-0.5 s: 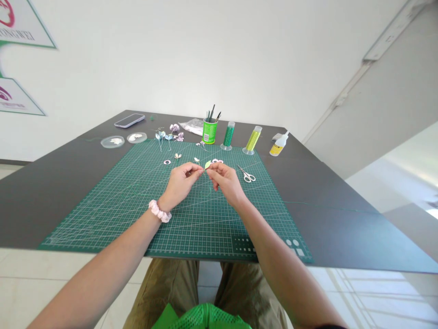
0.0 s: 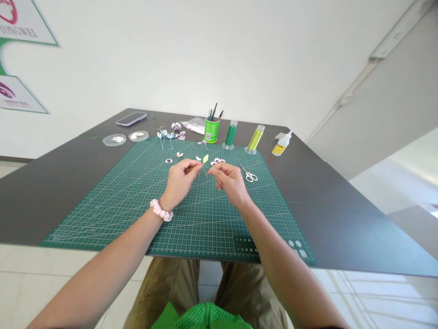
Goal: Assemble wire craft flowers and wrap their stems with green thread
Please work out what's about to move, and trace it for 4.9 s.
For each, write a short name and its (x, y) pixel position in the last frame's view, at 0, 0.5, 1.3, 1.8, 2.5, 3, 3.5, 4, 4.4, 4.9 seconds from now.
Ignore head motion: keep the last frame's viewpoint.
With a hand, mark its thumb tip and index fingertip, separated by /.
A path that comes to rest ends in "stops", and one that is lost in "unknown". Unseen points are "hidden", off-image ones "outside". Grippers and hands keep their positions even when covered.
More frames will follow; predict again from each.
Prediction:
left hand: (202, 167)/(203, 169) (200, 164)/(201, 166) (204, 165)/(202, 167) (207, 170)/(205, 171) (208, 170)/(206, 169) (210, 171)/(208, 172) (210, 172)/(209, 173) (210, 172)/(207, 175) (210, 169)/(208, 176) (208, 168)/(207, 172)

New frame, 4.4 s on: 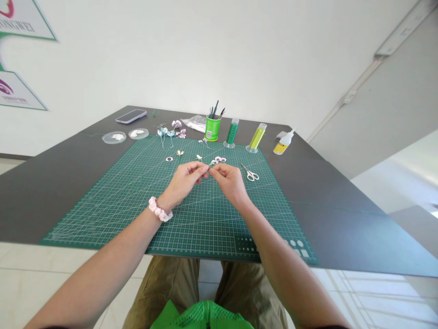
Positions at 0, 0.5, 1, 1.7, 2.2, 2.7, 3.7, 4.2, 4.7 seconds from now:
right hand: (209, 170)/(213, 180) (209, 170)/(213, 180) (213, 169)/(213, 171) (207, 171)/(209, 172) (207, 171)/(209, 177) (211, 167)/(213, 172) stops

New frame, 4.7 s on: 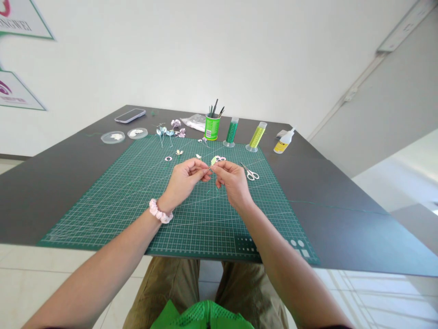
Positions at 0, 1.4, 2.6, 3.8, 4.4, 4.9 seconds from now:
left hand: (211, 171)/(208, 170) (210, 173)/(210, 175) (212, 171)/(202, 179) (210, 171)/(212, 173) (206, 169)/(210, 172) (206, 169)/(208, 171)
right hand: (211, 166)/(212, 171) (210, 168)/(212, 174) (207, 169)/(209, 174) (213, 169)/(219, 176) (210, 167)/(214, 174) (209, 167)/(212, 173)

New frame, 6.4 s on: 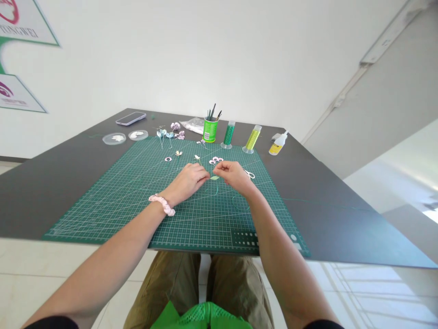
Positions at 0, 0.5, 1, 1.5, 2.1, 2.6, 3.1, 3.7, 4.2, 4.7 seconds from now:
light green leaf on thread-wrapped wire stem: (214, 177) (214, 152) (232, 106) (230, 82) (240, 70) (244, 94) (237, 126) (230, 89) (239, 98) (232, 140)
left hand: (209, 179)/(209, 182) (213, 155)/(211, 160) (220, 112)/(223, 121) (224, 94)/(227, 100) (239, 83)/(235, 91) (235, 102)/(235, 110) (228, 121)/(227, 133) (218, 96)/(221, 108) (232, 105)/(230, 115) (222, 138)/(221, 149)
right hand: (213, 171)/(216, 175) (218, 151)/(220, 157) (235, 115)/(238, 123) (236, 100)/(238, 110) (237, 73)/(243, 89) (242, 91)/(245, 103) (236, 110)/(241, 122) (237, 110)/(239, 121) (235, 108)/(240, 118) (235, 123)/(239, 132)

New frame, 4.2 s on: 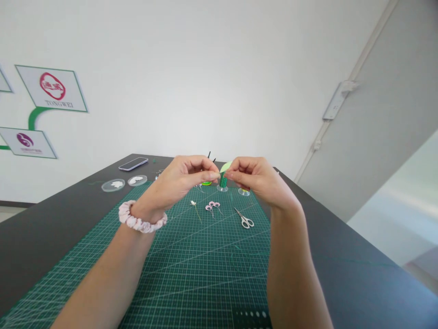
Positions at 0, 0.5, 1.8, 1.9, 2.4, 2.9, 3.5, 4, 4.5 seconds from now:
light green leaf on thread-wrapped wire stem: (225, 168) (224, 198) (220, 164) (222, 168) (224, 195) (220, 176) (221, 166) (227, 194) (219, 186)
left hand: (219, 175)/(218, 182) (214, 196)/(214, 206) (216, 172)/(214, 177) (218, 176)/(216, 181) (213, 193)/(212, 203) (209, 178)/(211, 187) (214, 173)/(214, 181) (218, 194)/(215, 203) (209, 185)/(211, 196)
right hand: (223, 175)/(228, 182) (225, 183)/(229, 190) (223, 179)/(230, 186) (222, 181)/(229, 187) (223, 181)/(231, 189) (219, 185)/(229, 195) (225, 183)/(232, 191) (223, 181)/(230, 188) (222, 186)/(230, 195)

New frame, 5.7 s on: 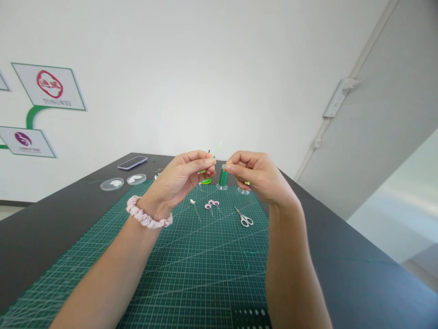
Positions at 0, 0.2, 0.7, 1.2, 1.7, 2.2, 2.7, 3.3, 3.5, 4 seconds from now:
light green leaf on thread-wrapped wire stem: (217, 153) (219, 149) (223, 150) (224, 152) (219, 150) (221, 152) (227, 151) stops
left hand: (216, 162)/(210, 169) (221, 161)/(213, 170) (222, 157)/(219, 165) (221, 158)/(222, 162) (221, 161)/(223, 164) (225, 160)/(221, 175) (224, 156)/(225, 177) (227, 163)/(222, 169) (227, 163)/(220, 168) (226, 166)/(217, 169)
right hand: (222, 165)/(229, 173) (223, 159)/(228, 164) (223, 155)/(224, 158) (223, 156)/(226, 158) (223, 156)/(223, 159) (224, 157)/(224, 160) (222, 155)/(228, 160) (223, 158)/(225, 161) stops

